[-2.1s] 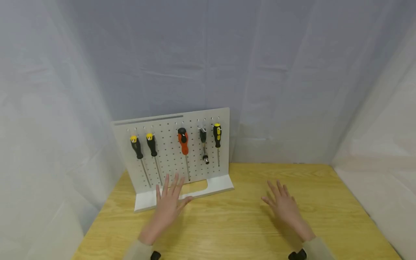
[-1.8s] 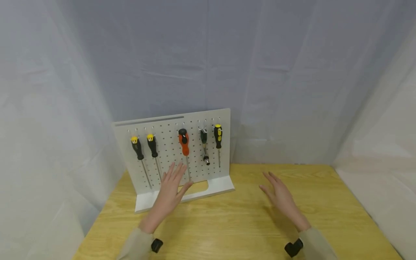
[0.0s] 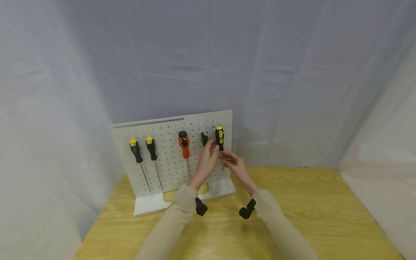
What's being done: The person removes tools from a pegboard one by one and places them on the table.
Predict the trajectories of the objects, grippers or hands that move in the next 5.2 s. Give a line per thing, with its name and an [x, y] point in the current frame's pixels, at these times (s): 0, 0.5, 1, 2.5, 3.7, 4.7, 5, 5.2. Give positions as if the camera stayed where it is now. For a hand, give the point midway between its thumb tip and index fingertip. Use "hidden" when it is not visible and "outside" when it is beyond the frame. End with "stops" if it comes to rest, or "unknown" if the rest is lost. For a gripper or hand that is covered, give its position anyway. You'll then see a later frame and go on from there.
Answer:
black screwdriver with yellow spots: [220, 146] [221, 147] [223, 148] [235, 160] [269, 200] [288, 217] stops
left hand: [211, 141] [214, 141] [216, 142] [228, 152] [258, 187] [277, 205] stops
right hand: [217, 156] [217, 158] [218, 160] [229, 172] [263, 209] [284, 228] stops

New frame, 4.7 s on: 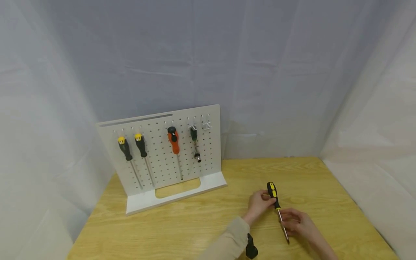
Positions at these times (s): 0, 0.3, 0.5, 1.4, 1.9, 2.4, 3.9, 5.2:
left hand: [266, 194] [266, 197] [266, 197] [265, 198] [264, 197] [258, 190] [210, 165] [186, 140]
right hand: [273, 215] [274, 217] [274, 217] [274, 220] [275, 220] [277, 210] [228, 187] [201, 154]

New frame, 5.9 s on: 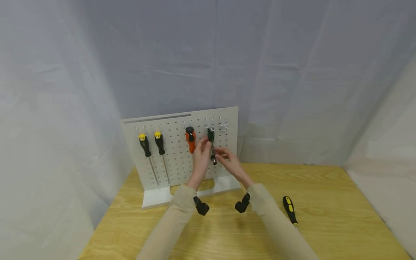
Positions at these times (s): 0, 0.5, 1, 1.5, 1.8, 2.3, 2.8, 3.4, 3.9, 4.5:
green-handled ratchet wrench: [213, 146] [213, 147] [214, 149] [215, 151] [217, 152] [224, 159] [233, 169] [242, 185] [252, 198] [264, 208]
left hand: [203, 139] [205, 139] [206, 139] [207, 140] [209, 141] [216, 147] [224, 156] [233, 169] [243, 181] [255, 192]
right hand: [210, 151] [211, 155] [212, 158] [212, 160] [214, 161] [222, 167] [230, 177] [238, 192] [248, 205] [260, 216]

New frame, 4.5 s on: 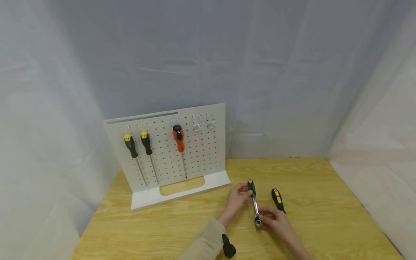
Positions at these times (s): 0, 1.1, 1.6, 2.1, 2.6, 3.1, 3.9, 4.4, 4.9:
green-handled ratchet wrench: [254, 202] [262, 210] [263, 210] [263, 211] [265, 211] [265, 212] [262, 218] stops
left hand: [245, 187] [252, 196] [253, 196] [253, 196] [252, 196] [252, 196] [237, 184] [218, 172] [196, 161]
right hand: [250, 211] [259, 219] [260, 217] [260, 217] [262, 217] [262, 216] [260, 200] [242, 193] [225, 191]

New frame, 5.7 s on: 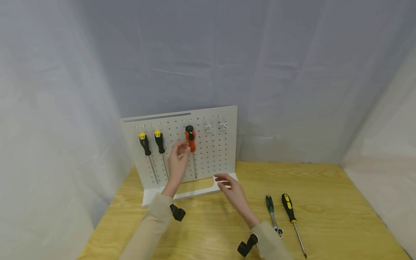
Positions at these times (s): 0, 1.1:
right hand: [211, 177] [197, 164]

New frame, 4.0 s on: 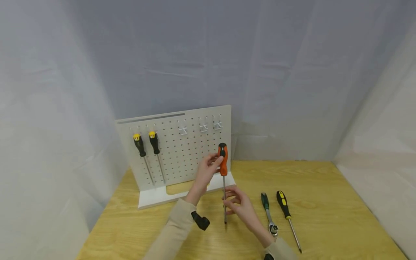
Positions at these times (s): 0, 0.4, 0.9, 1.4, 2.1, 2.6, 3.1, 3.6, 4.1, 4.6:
orange and black screwdriver: [224, 174] [232, 182] [240, 193] [244, 204] [246, 212] stops
left hand: [215, 155] [224, 162] [233, 176] [238, 188] [238, 196] [238, 197] [236, 196] [237, 196] [234, 194] [222, 184]
right hand: [218, 193] [225, 200] [233, 212] [237, 223] [239, 229] [239, 231] [239, 232] [239, 232] [242, 219] [236, 206]

